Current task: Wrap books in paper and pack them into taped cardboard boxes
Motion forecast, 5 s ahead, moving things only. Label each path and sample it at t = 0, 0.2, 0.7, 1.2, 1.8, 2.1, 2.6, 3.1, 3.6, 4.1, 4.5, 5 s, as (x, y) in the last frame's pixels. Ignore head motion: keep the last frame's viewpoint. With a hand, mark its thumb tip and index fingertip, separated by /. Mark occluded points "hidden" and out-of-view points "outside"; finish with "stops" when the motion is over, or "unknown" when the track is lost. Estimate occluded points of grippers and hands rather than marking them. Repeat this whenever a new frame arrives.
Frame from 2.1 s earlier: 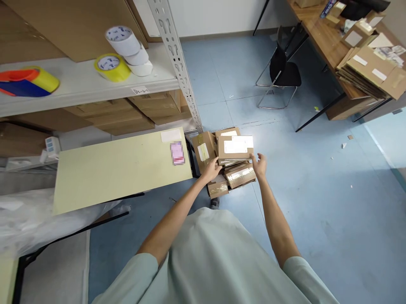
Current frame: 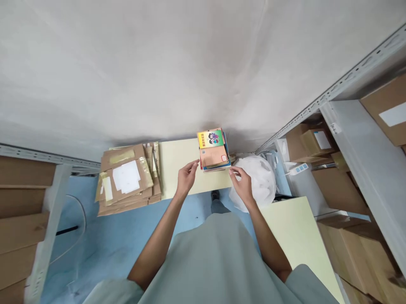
small yellow and green children's book: (211, 139) (211, 139) (209, 139) (211, 155) (246, 233) (265, 275) (288, 302) (319, 275) (340, 265) (336, 268) (332, 267) (333, 256)
left hand: (198, 162)/(200, 161) (199, 146)/(196, 142) (203, 147)/(199, 143) (196, 151)/(192, 145) (238, 227)/(237, 211) (261, 268)/(260, 246) outside (341, 300)/(322, 272) (364, 290)/(347, 273) (363, 299)/(357, 293) (356, 279)/(342, 260) (356, 261)/(351, 257)
right hand: (230, 171)/(228, 169) (222, 148)/(222, 144) (216, 142)/(217, 141) (222, 158)/(224, 152) (252, 261)/(252, 256) outside outside outside outside/(361, 296) (360, 299)/(349, 286) outside/(363, 298) (384, 297)/(370, 290)

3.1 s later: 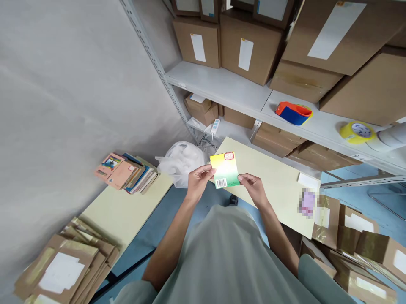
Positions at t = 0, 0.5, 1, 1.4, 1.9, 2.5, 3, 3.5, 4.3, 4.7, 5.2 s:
small yellow and green children's book: (225, 170) (242, 154) (250, 157) (247, 158) (233, 153) (220, 150) (215, 149) (223, 149) (229, 151) (229, 146) (229, 146)
left hand: (217, 169)/(215, 167) (243, 152)/(238, 153) (256, 157)/(256, 157) (244, 151)/(240, 150) (225, 143)/(224, 144) (204, 139)/(206, 141) (203, 135)/(201, 141) (210, 130)/(211, 140) (220, 150)/(223, 144) (198, 156)/(198, 150) (168, 158)/(165, 151)
right hand: (238, 177)/(235, 179) (250, 161)/(250, 156) (258, 158)/(256, 158) (260, 155)/(260, 156) (242, 145)/(241, 149) (222, 145)/(223, 145) (213, 138)/(215, 152) (228, 137)/(225, 147) (233, 152)/(233, 151) (227, 162)/(228, 162) (211, 156)/(212, 157)

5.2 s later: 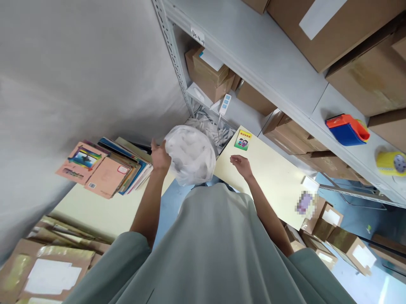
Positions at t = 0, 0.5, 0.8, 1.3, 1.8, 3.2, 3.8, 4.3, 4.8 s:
white wrapping paper sheet: (178, 145) (183, 141) (187, 138) (233, 160) (250, 171) (271, 176) (264, 174) (266, 180) (262, 173)
right hand: (231, 159)/(230, 158) (194, 155)/(202, 137) (202, 148)/(207, 140) (259, 163)/(253, 171) (269, 175)/(268, 171) (303, 191)/(296, 192) (293, 193)/(292, 191) (301, 200)/(297, 200) (301, 191)/(295, 195)

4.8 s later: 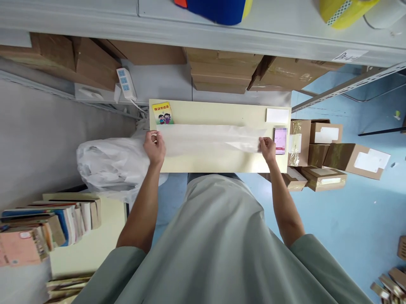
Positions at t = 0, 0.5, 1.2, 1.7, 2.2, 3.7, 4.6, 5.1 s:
small yellow and green children's book: (163, 115) (163, 115) (163, 115) (163, 115) (161, 115) (234, 144) (229, 141) (229, 138)
white wrapping paper sheet: (211, 139) (208, 142) (210, 143) (210, 143) (210, 143) (207, 142) (204, 143) (200, 142)
right hand: (260, 135)/(260, 142) (252, 138)/(253, 141) (221, 143)/(226, 131) (230, 146)/(238, 134) (225, 149)/(233, 137) (244, 150)/(244, 152) (244, 151)/(244, 152) (228, 151)/(227, 149)

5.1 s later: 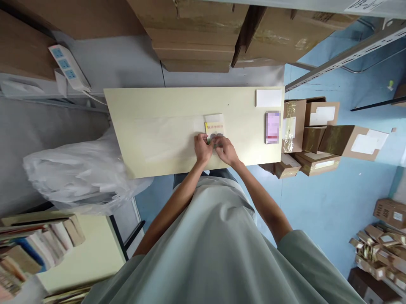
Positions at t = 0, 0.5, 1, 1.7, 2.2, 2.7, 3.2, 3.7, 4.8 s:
small yellow and green children's book: (214, 131) (215, 134) (212, 129) (198, 136) (200, 135) (209, 134) (190, 136) (189, 141) (205, 139)
white wrapping paper sheet: (181, 139) (183, 138) (184, 136) (181, 135) (193, 134) (202, 134) (187, 136) (183, 141) (205, 139)
left hand: (211, 141)/(208, 137) (218, 139)/(215, 138) (218, 142)/(215, 139) (198, 150)/(202, 160) (189, 139)/(192, 128) (202, 146)/(202, 133) (187, 152)/(186, 139) (185, 155)/(181, 140) (198, 153)/(196, 140)
right hand: (215, 146)/(214, 144) (220, 121)/(222, 127) (215, 129)/(209, 122) (198, 118)/(200, 121) (209, 133)/(210, 127) (219, 137)/(220, 135) (190, 150)/(188, 147) (201, 145)/(199, 139) (205, 154)/(203, 154)

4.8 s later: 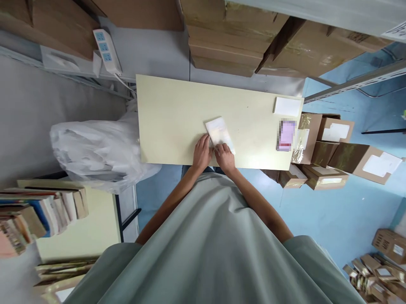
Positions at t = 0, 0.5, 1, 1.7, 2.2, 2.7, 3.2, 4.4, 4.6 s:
small yellow and green children's book: (219, 136) (219, 137) (204, 131) (150, 110) (154, 114) stops
white wrapping paper sheet: (219, 136) (219, 137) (204, 131) (150, 110) (154, 114) stops
flattened cardboard box with white label: (66, 292) (66, 292) (66, 292) (66, 292) (66, 292) (66, 292) (66, 292) outside outside
left hand: (211, 148)/(211, 135) (212, 148)/(207, 139) (195, 136)/(196, 134) (137, 118)/(140, 114) (104, 187)/(108, 182) (87, 289)/(97, 276) (100, 297)/(105, 287) outside outside
right hand: (216, 151)/(215, 150) (228, 142)/(228, 136) (208, 138)/(211, 130) (163, 128)/(162, 119) (137, 176)/(142, 174) (112, 252)/(125, 240) (104, 292)/(117, 276) outside outside

